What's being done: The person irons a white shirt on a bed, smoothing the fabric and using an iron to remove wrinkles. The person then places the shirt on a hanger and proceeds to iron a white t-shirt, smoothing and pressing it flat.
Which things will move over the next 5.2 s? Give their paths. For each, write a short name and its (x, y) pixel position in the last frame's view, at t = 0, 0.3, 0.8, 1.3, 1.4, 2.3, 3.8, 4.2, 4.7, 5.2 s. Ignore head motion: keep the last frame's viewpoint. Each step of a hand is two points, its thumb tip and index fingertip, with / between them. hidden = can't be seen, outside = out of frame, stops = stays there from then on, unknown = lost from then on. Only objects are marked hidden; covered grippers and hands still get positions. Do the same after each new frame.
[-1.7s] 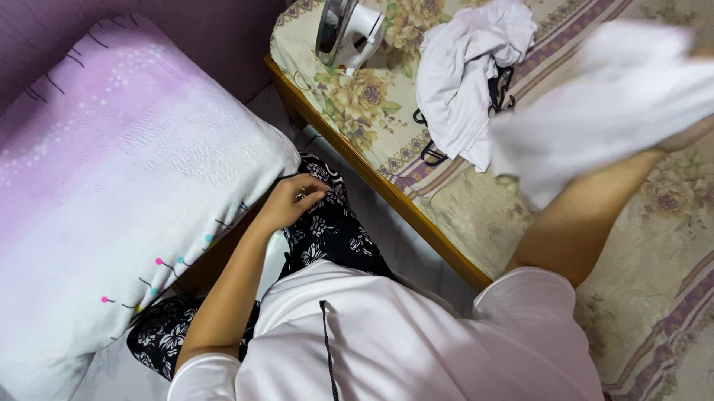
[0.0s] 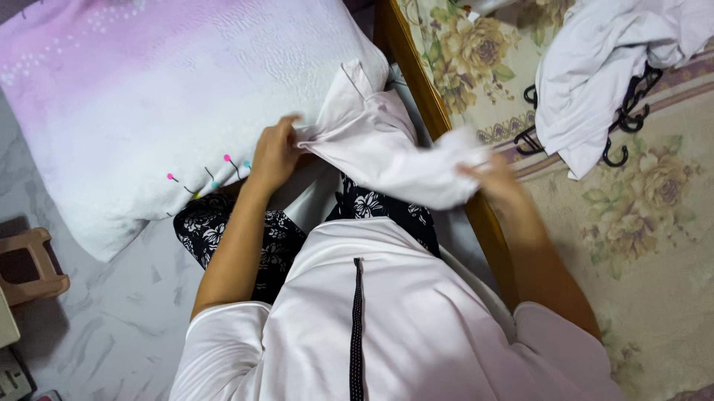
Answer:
white t-shirt: (385, 150) (453, 73) (295, 75) (220, 73) (229, 90) (229, 94) (222, 97) (225, 120) (217, 126) (217, 120)
left hand: (299, 148)/(299, 129) (261, 80)/(262, 75) (51, 189)/(39, 167) outside (61, 76)/outside (174, 178)/(143, 179) (125, 143)/(132, 152) (46, 179)/(51, 179) (3, 214)/outside (49, 186)/(40, 176)
right hand: (457, 169)/(459, 158) (567, 39)/(598, 10) unknown

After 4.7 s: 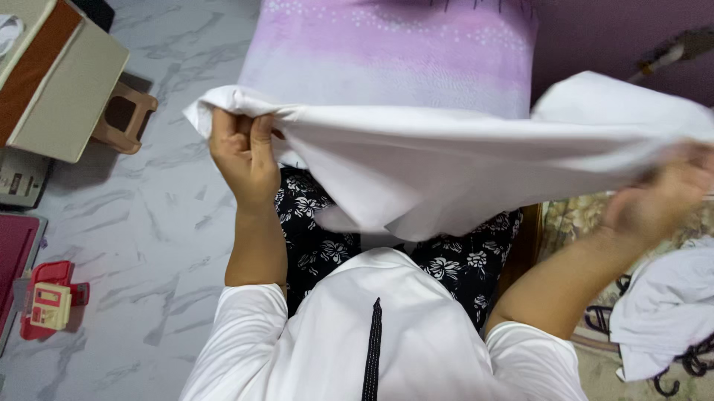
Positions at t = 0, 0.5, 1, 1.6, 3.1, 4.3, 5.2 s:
white t-shirt: (430, 162) (422, 155) (448, 171) (434, 168) (398, 95) (405, 127) (398, 125)
left hand: (264, 108)/(255, 97) (276, 105)/(280, 96) (340, 198)/(349, 191) (290, 171)/(296, 142) (289, 56)/outside (302, 172)/(291, 161) (283, 53)/(287, 60)
right hand: (683, 149)/(682, 141) (620, 145)/(641, 136) (597, 139)/(621, 121) (594, 148)/(612, 130) (537, 86)/(543, 70) (475, 250)/(471, 239) (507, 98)/(519, 85)

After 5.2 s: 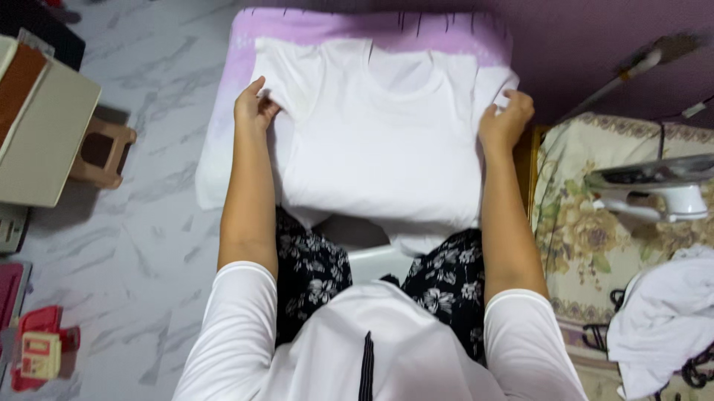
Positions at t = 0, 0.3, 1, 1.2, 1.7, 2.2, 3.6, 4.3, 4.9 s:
white t-shirt: (385, 143) (384, 143) (375, 136) (382, 133) (390, 122) (389, 122) (386, 127) (380, 131) (370, 134)
left hand: (260, 78)/(266, 82) (268, 52)/(266, 56) (238, 63)/(238, 51) (260, 64)/(258, 47) (291, 153)/(281, 145) (295, 173)/(292, 174) (286, 99)/(285, 109) (263, 86)/(250, 77) (250, 57)/(239, 42)
right hand: (494, 108)/(505, 95) (472, 82)/(468, 55) (468, 47)/(473, 48) (458, 51)/(466, 52) (493, 173)/(497, 170) (454, 212)/(462, 210) (514, 115)/(513, 137) (515, 113)/(523, 120) (488, 79)/(489, 72)

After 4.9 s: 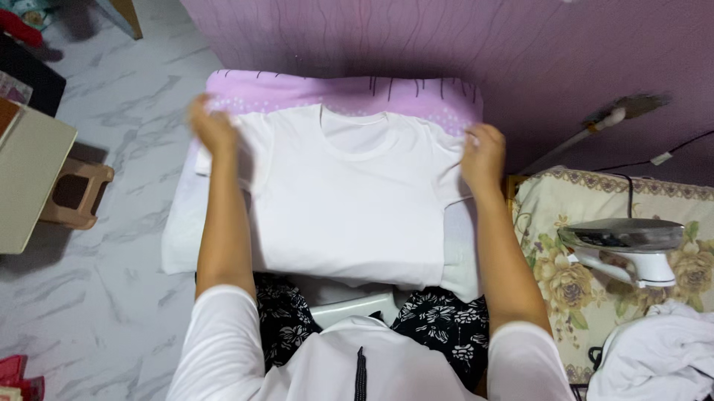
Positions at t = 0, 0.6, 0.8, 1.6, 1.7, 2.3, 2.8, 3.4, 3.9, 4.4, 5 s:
white t-shirt: (348, 192) (358, 190) (352, 189) (354, 189) (351, 191) (359, 192) (365, 181) (368, 187) (366, 189) (369, 190) (366, 195)
left hand: (224, 114)/(212, 100) (279, 122)/(267, 110) (278, 116)/(260, 110) (241, 122)/(235, 113) (238, 121)/(229, 112) (283, 201)/(275, 190) (281, 211)/(256, 186) (263, 235)/(254, 220) (271, 231)/(259, 222) (314, 230)/(311, 217) (313, 229)/(311, 216)
right hand: (466, 139)/(467, 133) (411, 104)/(415, 103) (411, 103)/(414, 102) (414, 106)/(419, 107) (414, 108)/(420, 109) (385, 203)/(404, 169) (440, 269)/(460, 249) (458, 275)/(459, 277) (438, 275)/(443, 278) (408, 252)/(409, 251) (400, 270)/(408, 260)

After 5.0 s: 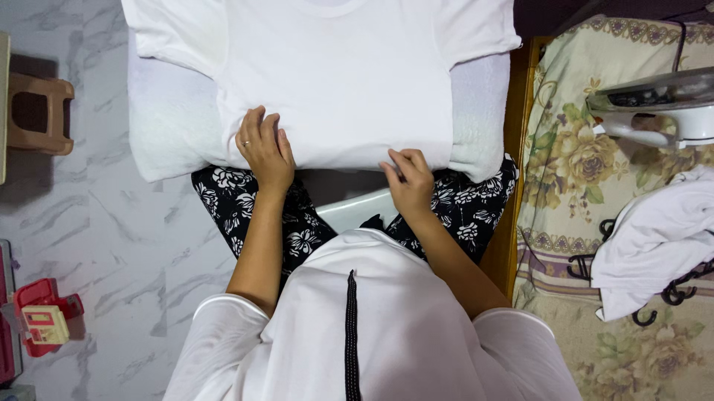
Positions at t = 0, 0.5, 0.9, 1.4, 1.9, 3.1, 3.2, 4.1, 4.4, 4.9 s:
white t-shirt: (335, 80) (336, 82) (341, 80) (337, 72) (346, 71) (324, 60) (323, 59) (339, 41) stops
left hand: (281, 130)/(275, 116) (282, 133)/(276, 117) (284, 127)/(281, 113) (443, 85)/(452, 89) (436, 80)/(440, 78) (407, 66)/(395, 20) (411, 55)/(395, 9) outside outside outside
right hand: (383, 165)/(390, 153) (401, 167)/(400, 167) (370, 200)/(370, 199) (423, 172)/(429, 171) (423, 177)/(422, 178) outside outside outside outside outside

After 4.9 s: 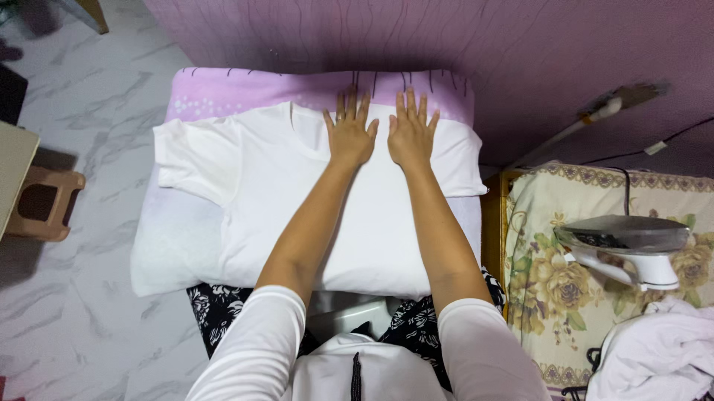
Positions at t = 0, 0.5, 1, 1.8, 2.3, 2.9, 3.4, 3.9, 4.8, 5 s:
white t-shirt: (329, 198) (332, 203) (319, 197) (319, 193) (323, 195) (305, 195) (319, 195) (327, 202) stops
left hand: (378, 120)/(367, 93) (304, 178)/(277, 147) (278, 170)/(255, 143) (264, 137)/(240, 114) (242, 138)/(240, 113) (227, 210)/(212, 202) (229, 206)/(225, 191) outside outside (343, 356)/(399, 349)
right hand: (393, 115)/(402, 92) (392, 113)/(401, 88) (291, 125)/(284, 125) (308, 108)/(300, 95) (278, 121)/(281, 96) (266, 217)/(267, 179) (300, 223)/(317, 191) (500, 258)/(531, 251) (622, 273)/(662, 270) (638, 273)/(662, 269)

